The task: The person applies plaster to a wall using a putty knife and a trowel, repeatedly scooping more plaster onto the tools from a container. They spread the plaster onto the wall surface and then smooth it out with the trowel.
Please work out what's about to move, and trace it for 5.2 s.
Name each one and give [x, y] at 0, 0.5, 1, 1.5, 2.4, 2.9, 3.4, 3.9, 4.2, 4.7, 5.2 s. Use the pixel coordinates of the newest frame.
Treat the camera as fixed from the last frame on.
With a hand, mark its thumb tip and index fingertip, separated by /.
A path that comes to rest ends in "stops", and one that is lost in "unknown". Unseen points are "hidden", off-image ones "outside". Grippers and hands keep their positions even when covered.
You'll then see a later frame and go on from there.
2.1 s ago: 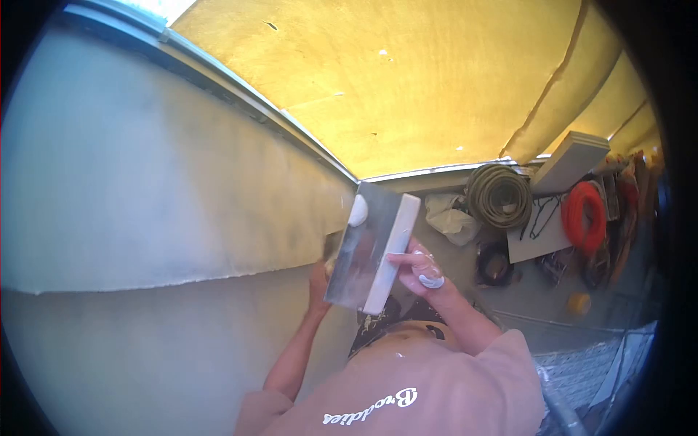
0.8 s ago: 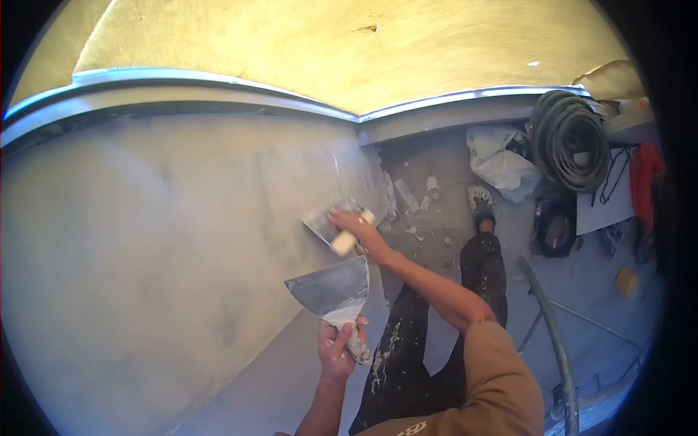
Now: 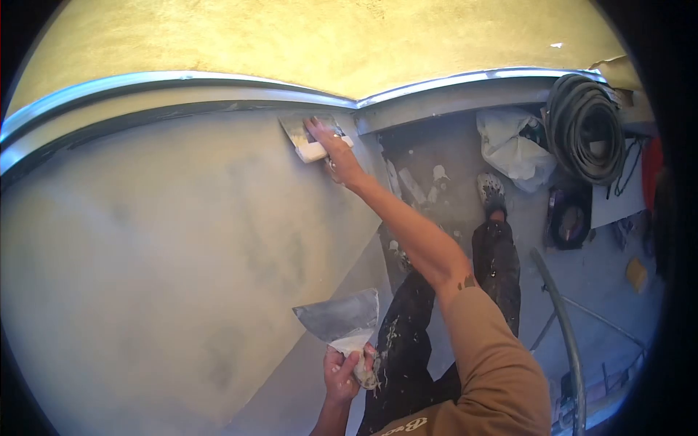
rectangular steel trowel with pale handle: [314, 137] [370, 159] [320, 140] [361, 168] [388, 175] [373, 142] [339, 147] [493, 222] [613, 275] hidden hidden
wide fan-shaped putty knife: [344, 325] [345, 327] [345, 328] [344, 329] [347, 331] [355, 333] [359, 336] [364, 309] [374, 305] outside hidden
left hand: [355, 350]/[352, 332] [355, 354]/[354, 336] [354, 351]/[352, 334] [353, 353]/[352, 334] [355, 354]/[356, 339] [362, 351]/[363, 338] [363, 354]/[365, 341] [351, 335]/[364, 323] [353, 333]/[368, 321] outside unknown
right hand: [328, 157]/[312, 122] [383, 171]/[364, 145] [339, 163]/[324, 132] [370, 177]/[349, 151] [391, 182]/[388, 158] [368, 138]/[370, 126] [338, 156]/[340, 135] [506, 268]/[514, 206] [583, 357]/[612, 305] unknown

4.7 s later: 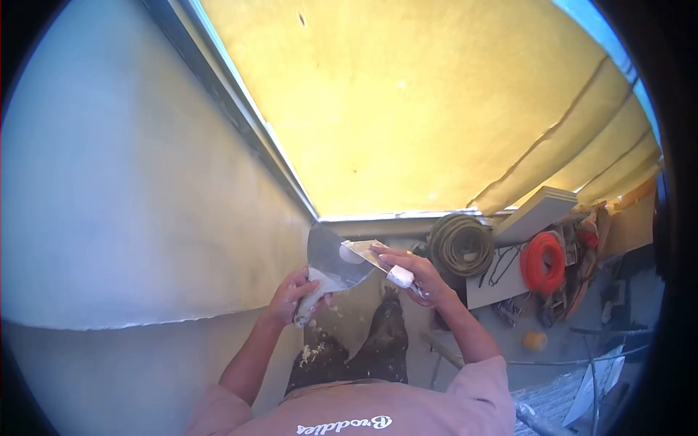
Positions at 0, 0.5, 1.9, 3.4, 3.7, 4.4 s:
rectangular steel trowel with pale handle: [382, 263] [440, 298] [402, 266] hidden hidden [356, 297]
wide fan-shaped putty knife: [332, 267] [275, 293] [356, 184] hidden hidden [326, 260]
left hand: [317, 279]/[326, 275] [274, 324]/[283, 304] [287, 347]/[290, 345] unknown
right hand: [392, 275]/[380, 256] [473, 305]/[465, 281] [433, 269]/[410, 255] unknown

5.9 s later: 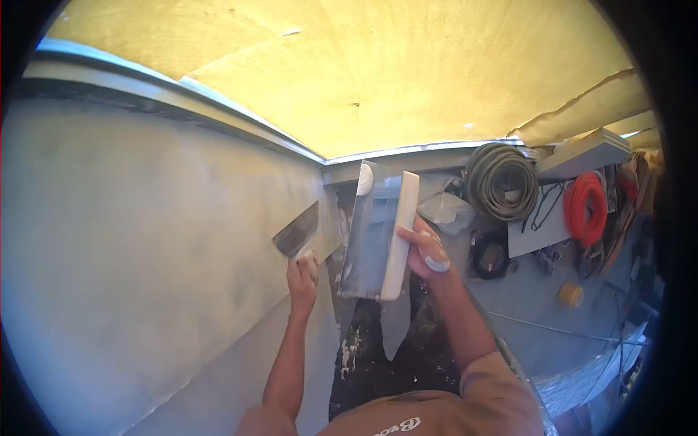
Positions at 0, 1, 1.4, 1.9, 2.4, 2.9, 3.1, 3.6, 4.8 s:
rectangular steel trowel with pale handle: [380, 231] [334, 193] [324, 190] [333, 191] [324, 190] [316, 187] [311, 186] [382, 189] [387, 267]
wide fan-shaped putty knife: [300, 237] [322, 250] [319, 251] [322, 248] [321, 247] [323, 247] [323, 246] [331, 235] [353, 232]
left hand: [305, 256]/[312, 248] [326, 262]/[335, 258] [323, 264]/[331, 258] [324, 261]/[331, 254] [323, 261]/[331, 255] [323, 261]/[331, 254] [323, 261]/[330, 254] [320, 246]/[330, 250] [349, 246]/[350, 226]
right hand: [399, 226]/[390, 202] [334, 187]/[337, 177] [322, 191]/[327, 180] [330, 188]/[335, 176] [321, 186]/[325, 178] [313, 189]/[317, 174] [310, 188]/[314, 173] [386, 197]/[387, 186] [405, 261]/[399, 239]

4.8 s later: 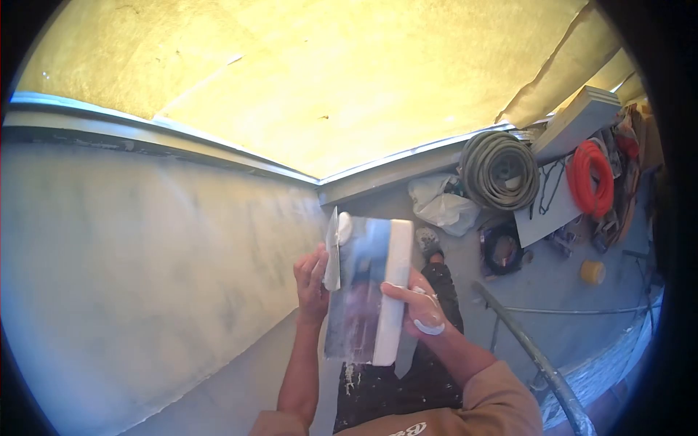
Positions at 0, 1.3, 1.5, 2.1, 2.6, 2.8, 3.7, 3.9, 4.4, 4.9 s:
rectangular steel trowel with pale handle: [369, 290] [293, 206] [307, 208] [319, 207] [312, 208] [306, 208] [270, 216] [332, 230] [362, 279] [344, 225]
wide fan-shaped putty knife: [332, 255] [327, 327] [333, 325] [334, 327] [333, 329] [330, 331] [311, 346] [306, 331] [299, 299] [307, 348]
left hand: [331, 270]/[326, 250] [336, 337]/[334, 330] [342, 336]/[338, 328] [342, 337]/[337, 329] [339, 341]/[335, 332] [337, 344]/[333, 334] [323, 362]/[322, 355] [306, 347]/[307, 339] [293, 317]/[303, 306] [303, 358]/[308, 340]
right hand: [386, 282]/[380, 257] [296, 212]/[297, 198] [309, 215]/[312, 200] [316, 208]/[319, 197] [308, 207]/[311, 194] [302, 209]/[305, 196] [271, 219]/[274, 201] [334, 231]/[335, 218] [377, 283]/[352, 272] [344, 220]/[345, 206]

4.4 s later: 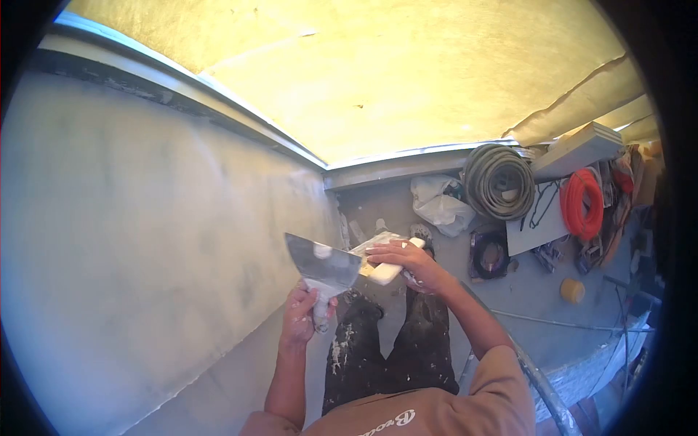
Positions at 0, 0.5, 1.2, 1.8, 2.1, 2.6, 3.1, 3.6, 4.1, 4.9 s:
rectangular steel trowel with pale handle: [384, 256] [351, 210] [321, 192] [293, 186] [317, 172] [289, 172] [343, 204] [329, 194] [319, 192] [302, 192]
wide fan-shaped putty knife: [324, 270] [322, 321] [330, 326] [321, 346] [323, 338] [326, 336] [322, 333] [328, 328] [327, 330] [301, 361]
left hand: [318, 287]/[325, 278] [319, 330]/[322, 313] [322, 338]/[327, 326] [312, 360]/[320, 343] [317, 353]/[322, 338] [321, 345]/[326, 334] [317, 345]/[323, 332] [322, 339]/[325, 329] [318, 343]/[324, 332] [295, 378]/[301, 361]
right hand: [396, 261]/[376, 248] [351, 205]/[354, 192] [317, 190]/[319, 178] [299, 188]/[301, 167] [327, 181]/[321, 164] [299, 184]/[293, 165] [341, 199]/[342, 189] [323, 189]/[328, 184] [316, 188]/[317, 179] [300, 179]/[299, 168]

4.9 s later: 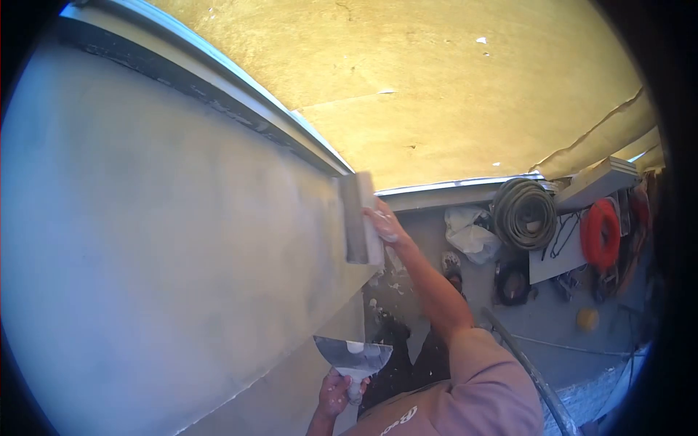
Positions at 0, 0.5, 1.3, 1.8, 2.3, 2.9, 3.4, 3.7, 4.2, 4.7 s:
rectangular steel trowel with pale handle: [361, 218] [363, 218] [389, 234] [415, 270] [388, 222] [359, 214] [374, 219] [361, 215] stops
wide fan-shaped putty knife: [353, 360] [353, 365] [358, 330] [386, 246] [381, 324] [376, 338] [376, 340] [376, 342] [373, 341] [362, 319]
left hand: [347, 374]/[353, 360] [350, 377]/[353, 365] [360, 348]/[357, 337] [386, 253]/[381, 238] [382, 336]/[375, 332] [380, 352]/[375, 345] [379, 354]/[376, 347] [380, 356]/[376, 351] [379, 353]/[374, 347] [375, 335]/[369, 327]
right hand: [361, 206]/[359, 196] [359, 210]/[361, 201] [392, 227]/[394, 217] [432, 247]/[420, 241] [389, 210]/[392, 198] [356, 210]/[362, 201] [369, 212]/[375, 203] [358, 211]/[364, 205] [351, 208]/[355, 195] [356, 210]/[362, 198]

